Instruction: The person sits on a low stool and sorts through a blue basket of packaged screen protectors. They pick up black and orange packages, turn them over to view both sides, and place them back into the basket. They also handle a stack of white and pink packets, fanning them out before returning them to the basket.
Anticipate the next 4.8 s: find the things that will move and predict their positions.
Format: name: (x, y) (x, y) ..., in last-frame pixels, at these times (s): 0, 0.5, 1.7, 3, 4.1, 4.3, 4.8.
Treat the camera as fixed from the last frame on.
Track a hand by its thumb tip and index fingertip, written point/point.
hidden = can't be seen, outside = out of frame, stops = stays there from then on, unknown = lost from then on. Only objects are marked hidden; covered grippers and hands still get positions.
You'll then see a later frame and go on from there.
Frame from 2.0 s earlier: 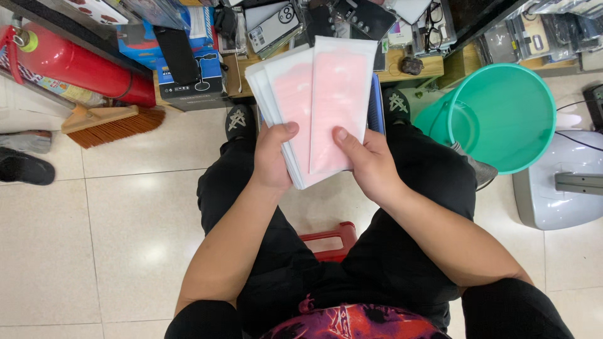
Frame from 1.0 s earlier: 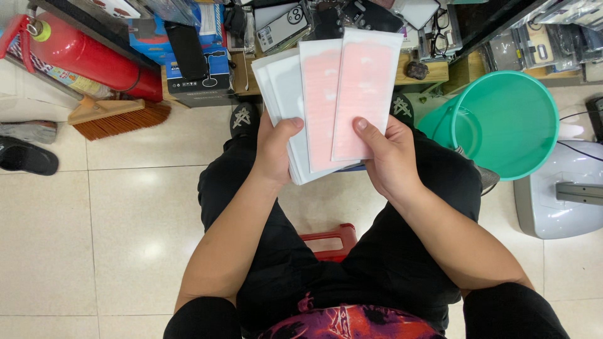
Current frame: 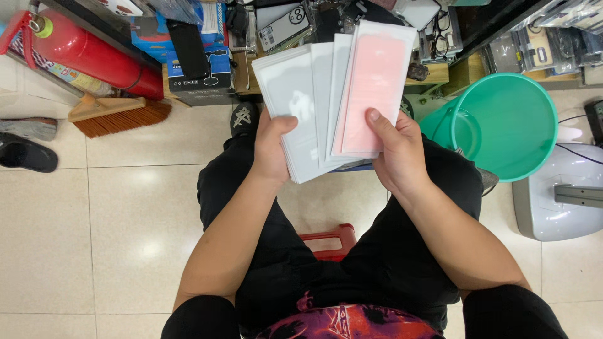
stack of white and pink packets: (333, 99) (334, 96) (336, 91) (332, 95) (340, 97) (333, 106) (321, 112)
left hand: (304, 115)/(303, 86) (309, 117)/(301, 90) (285, 99)/(289, 80) (307, 91)/(302, 88) (332, 108)/(303, 81) (319, 110)/(300, 83) (314, 128)/(298, 83)
right hand: (370, 106)/(366, 107) (374, 102)/(369, 101) (383, 95)/(377, 93) (373, 103)/(366, 97) (356, 110)/(354, 108) (331, 128)/(334, 126) (344, 129)/(330, 136)

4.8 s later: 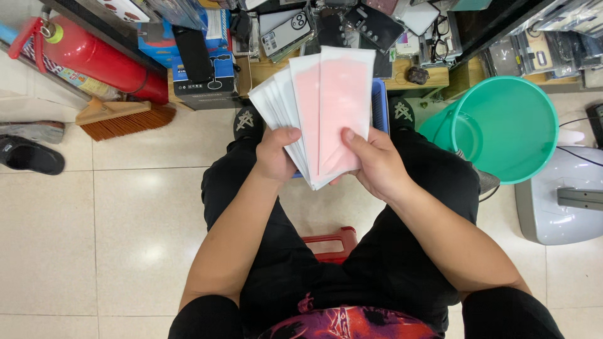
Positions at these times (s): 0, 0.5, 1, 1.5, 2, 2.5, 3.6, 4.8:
stack of white and pink packets: (320, 113) (324, 108) (327, 101) (330, 95) (332, 92) (336, 86) (357, 69) (340, 82)
left hand: (314, 129)/(299, 86) (324, 128)/(298, 83) (314, 112)/(289, 76) (299, 109)/(281, 78) (289, 105)/(282, 75) (291, 104)/(283, 75) (293, 98)/(289, 85) (337, 102)/(329, 74)
right hand: (343, 129)/(330, 136) (336, 139)/(329, 140) (344, 126)/(332, 133) (351, 122)/(337, 128) (360, 116)/(344, 122) (369, 112)/(353, 117) (403, 96)/(383, 98) (331, 111)/(328, 97)

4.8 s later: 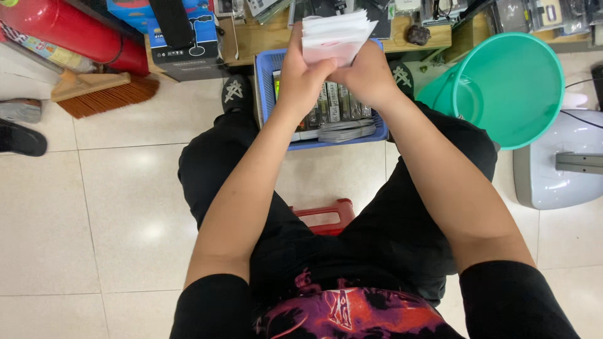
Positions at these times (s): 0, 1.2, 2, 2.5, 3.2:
stack of white and pink packets: (335, 38) (356, 25) (418, 22) (397, 50) (486, 14)
holographic screen protector box: (278, 89) (291, 91) (297, 66) (325, 47) (330, 79)
left hand: (333, 62)/(323, 28) (296, 102)/(276, 103) (293, 78)/(288, 68) (329, 80)/(302, 13) (317, 99)/(307, 65)
right hand: (326, 72)/(322, 56) (347, 31)/(353, 14) (418, 19)/(423, 1) (385, 80)/(382, 41) (462, 32)/outside

